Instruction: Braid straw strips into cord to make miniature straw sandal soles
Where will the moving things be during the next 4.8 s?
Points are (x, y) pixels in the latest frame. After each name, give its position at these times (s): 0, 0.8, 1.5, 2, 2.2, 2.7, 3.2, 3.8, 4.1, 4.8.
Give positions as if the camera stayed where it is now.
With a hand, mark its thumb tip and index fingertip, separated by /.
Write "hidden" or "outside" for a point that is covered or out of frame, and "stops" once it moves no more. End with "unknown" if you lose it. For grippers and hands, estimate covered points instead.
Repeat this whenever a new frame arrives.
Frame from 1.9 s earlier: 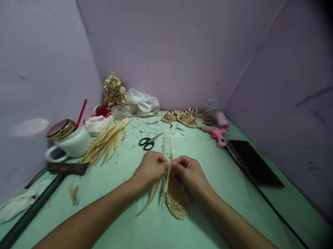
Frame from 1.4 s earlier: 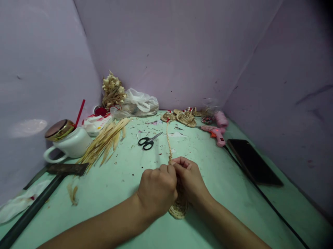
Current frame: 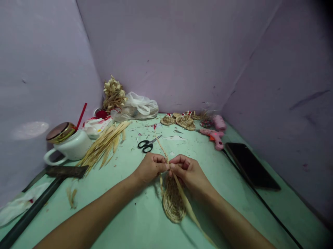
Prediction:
braided straw cord with red-tied tip: (167, 160) (177, 163) (190, 168) (189, 169) (186, 165) (193, 176) (183, 166) (179, 166) (173, 164) (185, 168)
left hand: (169, 168)/(165, 171) (171, 184)/(170, 185) (169, 195)/(169, 196) (168, 198)/(167, 197) (166, 193)/(166, 193) (169, 202)/(167, 199) (175, 192)/(170, 192) (177, 187)/(171, 189) (175, 179)/(168, 184) (177, 199)/(172, 199)
right hand: (169, 164)/(171, 166) (174, 158)/(176, 159) (197, 141)/(193, 150) unknown

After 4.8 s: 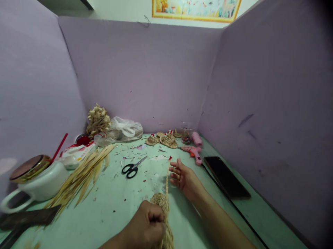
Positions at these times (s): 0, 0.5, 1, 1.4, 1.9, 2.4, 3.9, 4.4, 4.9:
braided straw cord with red-tied tip: (167, 190) (167, 194) (172, 197) (163, 192) (170, 198) (164, 196) (150, 187) stops
left hand: (160, 229)/(155, 229) (161, 229)/(155, 230) (164, 230)/(158, 231) (162, 218)/(156, 222) (165, 232)/(158, 234) (164, 222)/(158, 226) (153, 196)/(147, 202) (152, 195)/(149, 203) (154, 195)/(152, 202)
right hand: (176, 161)/(173, 164) (170, 173)/(164, 164) (170, 171)/(165, 171) (168, 172)/(164, 165) (171, 169)/(169, 172) (164, 178)/(160, 173) (152, 196)/(154, 202) (149, 198)/(154, 200) (151, 197)/(155, 197)

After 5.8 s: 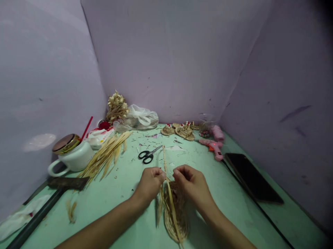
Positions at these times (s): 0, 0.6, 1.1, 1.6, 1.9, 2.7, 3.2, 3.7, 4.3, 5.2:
left hand: (166, 176)/(164, 181) (168, 181)/(167, 185) (166, 181)/(165, 185) (170, 191)/(171, 193) (175, 191)/(177, 189) (164, 183)/(162, 188) (164, 182)/(163, 184) (164, 178)/(162, 180) (168, 180)/(166, 185) (169, 202)/(173, 191)
right hand: (172, 174)/(172, 178) (164, 181)/(168, 188) (167, 182)/(169, 191) (170, 178)/(169, 184) (171, 175)/(171, 180) (169, 181)/(167, 188) (169, 185)/(166, 191) (169, 180)/(169, 188) (167, 179)/(173, 185) (169, 180)/(172, 182)

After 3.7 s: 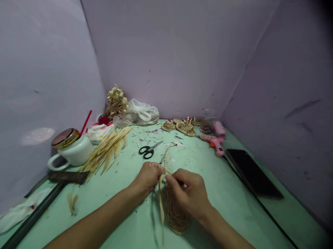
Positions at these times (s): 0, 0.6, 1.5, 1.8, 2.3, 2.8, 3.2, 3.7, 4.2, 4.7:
braided straw cord with red-tied tip: (165, 167) (171, 167) (170, 169) (172, 165) (168, 168) (167, 168) (168, 168) (165, 166) (171, 166) (172, 165)
left hand: (165, 173)/(163, 175) (169, 175)/(167, 180) (170, 196)/(174, 186) (175, 182)/(178, 182) (169, 178)/(170, 180) (168, 175)/(165, 178) (167, 176)/(167, 179) (165, 174)/(165, 174) (170, 176)/(168, 180) (169, 178)/(169, 184)
right hand: (170, 175)/(170, 183) (168, 174)/(174, 180) (170, 174)/(173, 177) (172, 169)/(175, 174) (169, 171)/(173, 179) (168, 172)/(169, 179) (171, 175)/(171, 181) (170, 186)/(164, 183) (168, 175)/(170, 181) (171, 172)/(173, 175)

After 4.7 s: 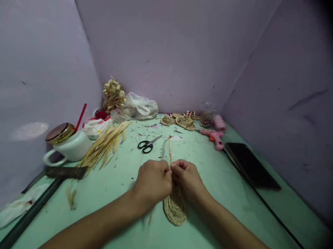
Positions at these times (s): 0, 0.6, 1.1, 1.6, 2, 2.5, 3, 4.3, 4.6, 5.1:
single flat straw strip: hidden hidden hidden hidden (120, 160) (135, 173) (154, 189) (153, 180) (158, 177) (122, 179)
left hand: (168, 172)/(168, 177) (167, 166)/(167, 172) (166, 167)/(164, 173) (119, 143)/(120, 143) (116, 153)/(107, 159) (134, 148)/(134, 150) (161, 166)/(163, 166) (161, 170)/(162, 173) (162, 170)/(163, 171) (166, 171)/(166, 176)

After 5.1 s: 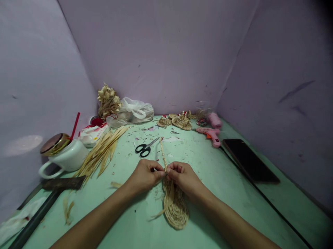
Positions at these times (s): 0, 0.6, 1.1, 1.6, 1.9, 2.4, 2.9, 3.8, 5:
single flat straw strip: (120, 186) (138, 221) (157, 215) (160, 213) (165, 210) (161, 215) (149, 216) (180, 210) (205, 228)
left hand: (164, 174)/(164, 178) (165, 174)/(163, 178) (165, 173)/(164, 176) (160, 169)/(161, 172) (161, 169)/(162, 173) (166, 171)/(166, 177) (165, 172)/(165, 175) (166, 175)/(162, 177) (163, 174)/(158, 175)
right hand: (165, 170)/(167, 174) (166, 172)/(165, 175) (167, 171)/(166, 175) (166, 183)/(161, 182) (171, 167)/(167, 169) (165, 168)/(168, 176) (165, 171)/(169, 176) (163, 172)/(166, 176) (165, 179)/(164, 183)

